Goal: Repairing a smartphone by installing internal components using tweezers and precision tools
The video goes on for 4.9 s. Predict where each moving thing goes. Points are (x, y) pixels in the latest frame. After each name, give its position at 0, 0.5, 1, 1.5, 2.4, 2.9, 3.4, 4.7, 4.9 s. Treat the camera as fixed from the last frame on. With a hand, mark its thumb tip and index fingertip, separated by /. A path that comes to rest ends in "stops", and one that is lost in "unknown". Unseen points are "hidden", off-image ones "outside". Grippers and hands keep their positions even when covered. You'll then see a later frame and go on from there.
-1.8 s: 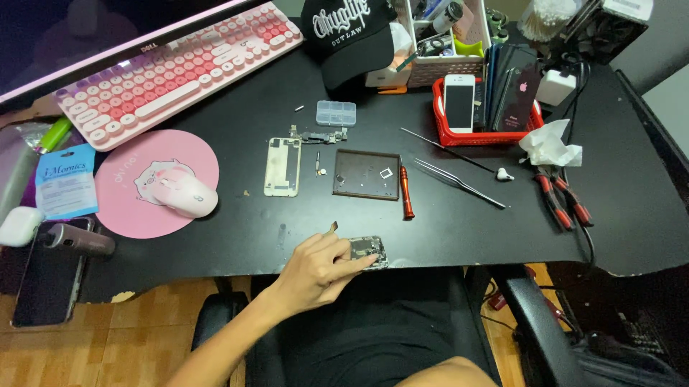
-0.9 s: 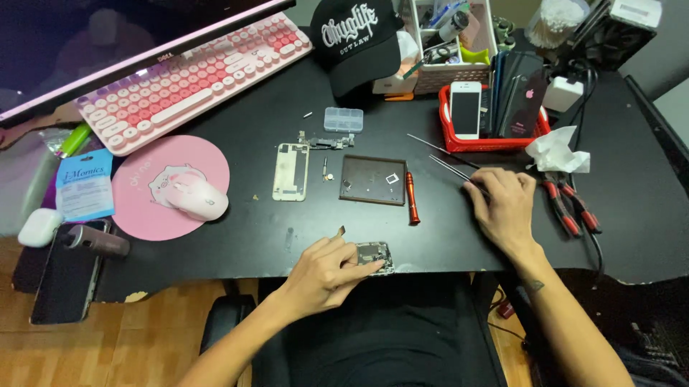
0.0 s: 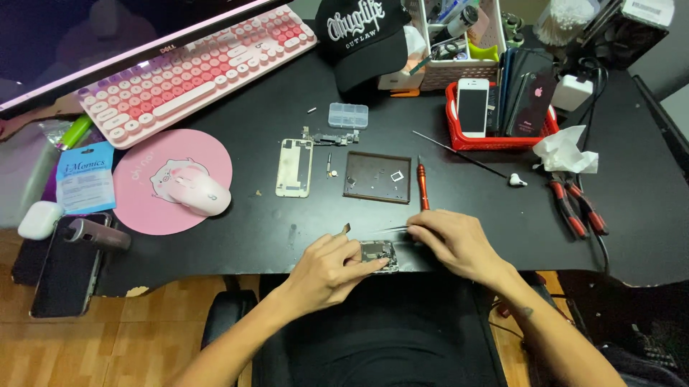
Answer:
right hand: (411, 227)/(404, 226) (419, 230)/(419, 230) (419, 230)/(419, 232) (419, 231)/(418, 233) (419, 231)/(419, 235) (420, 231)/(418, 234) (419, 232)/(418, 234) (422, 228)/(422, 231) (426, 244)/(424, 239)

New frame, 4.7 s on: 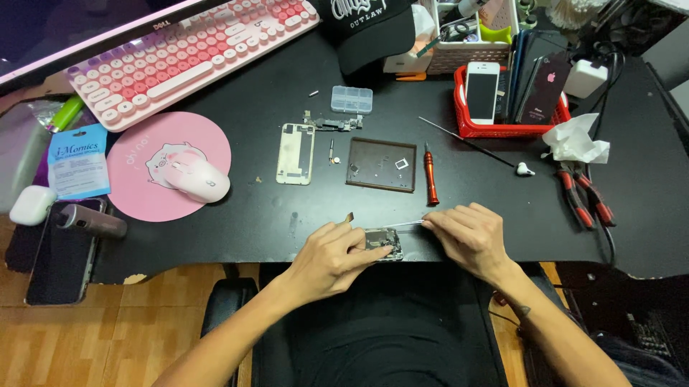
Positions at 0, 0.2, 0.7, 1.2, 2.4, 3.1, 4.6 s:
right hand: (427, 218)/(427, 221) (432, 235)/(429, 230) (438, 217)/(434, 216) (437, 219)/(430, 214) (423, 216)/(423, 217) (423, 217)/(421, 216) (431, 229)/(422, 222)

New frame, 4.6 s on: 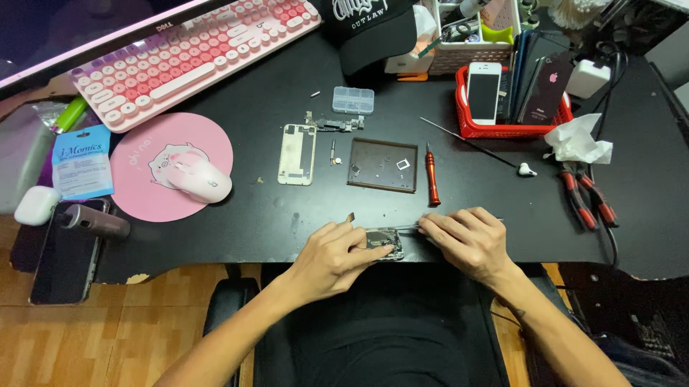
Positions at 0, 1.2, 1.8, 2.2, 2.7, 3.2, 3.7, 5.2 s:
right hand: (432, 230)/(423, 223) (427, 226)/(423, 222) (426, 223)/(423, 221) (426, 224)/(423, 221) (428, 221)/(425, 220) (430, 213)/(429, 212) stops

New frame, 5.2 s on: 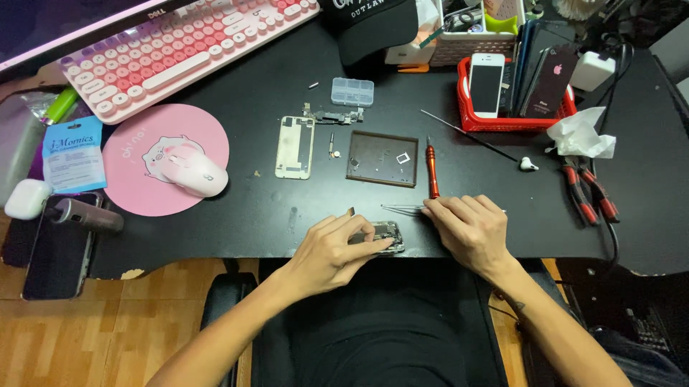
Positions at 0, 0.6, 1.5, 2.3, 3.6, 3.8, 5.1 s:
right hand: (431, 207)/(427, 204) (429, 205)/(425, 205) (440, 228)/(427, 220) (434, 214)/(431, 211) (427, 219)/(418, 217) (428, 219)/(418, 216) (426, 219)/(424, 220)

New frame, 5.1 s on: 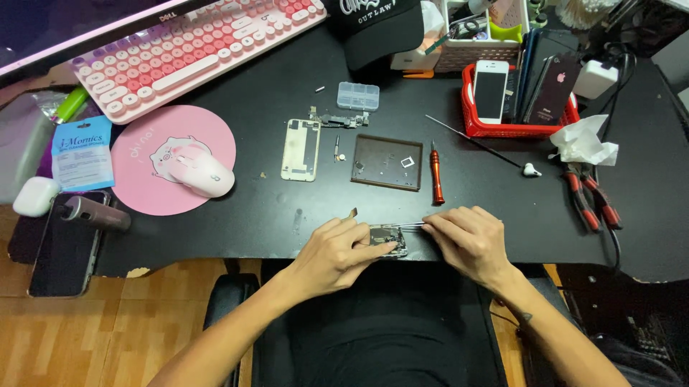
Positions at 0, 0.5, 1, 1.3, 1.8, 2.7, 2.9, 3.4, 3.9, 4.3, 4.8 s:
right hand: (429, 222)/(427, 223) (429, 222)/(427, 224) (437, 234)/(427, 232) stops

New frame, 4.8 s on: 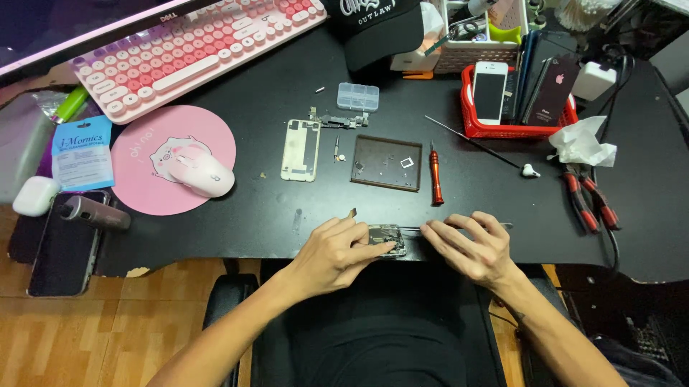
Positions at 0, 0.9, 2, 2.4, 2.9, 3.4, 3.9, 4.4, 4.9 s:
silver metal tweezers: (454, 227) (454, 227) (454, 227) (454, 227) (454, 226) (454, 227) (477, 185) (493, 185) (493, 185)
red precision screwdriver: (435, 174) (435, 174) (435, 174) (435, 174) (435, 174) (435, 174) (435, 174) (434, 174) (431, 253)
right hand: (436, 235)/(427, 229) (437, 237)/(427, 230) (438, 236)/(427, 228) (437, 236)/(428, 229) (439, 239)/(425, 229) (438, 238)/(426, 229) (473, 184)/(472, 183) (439, 193)/(433, 193) (442, 273)/(434, 260)

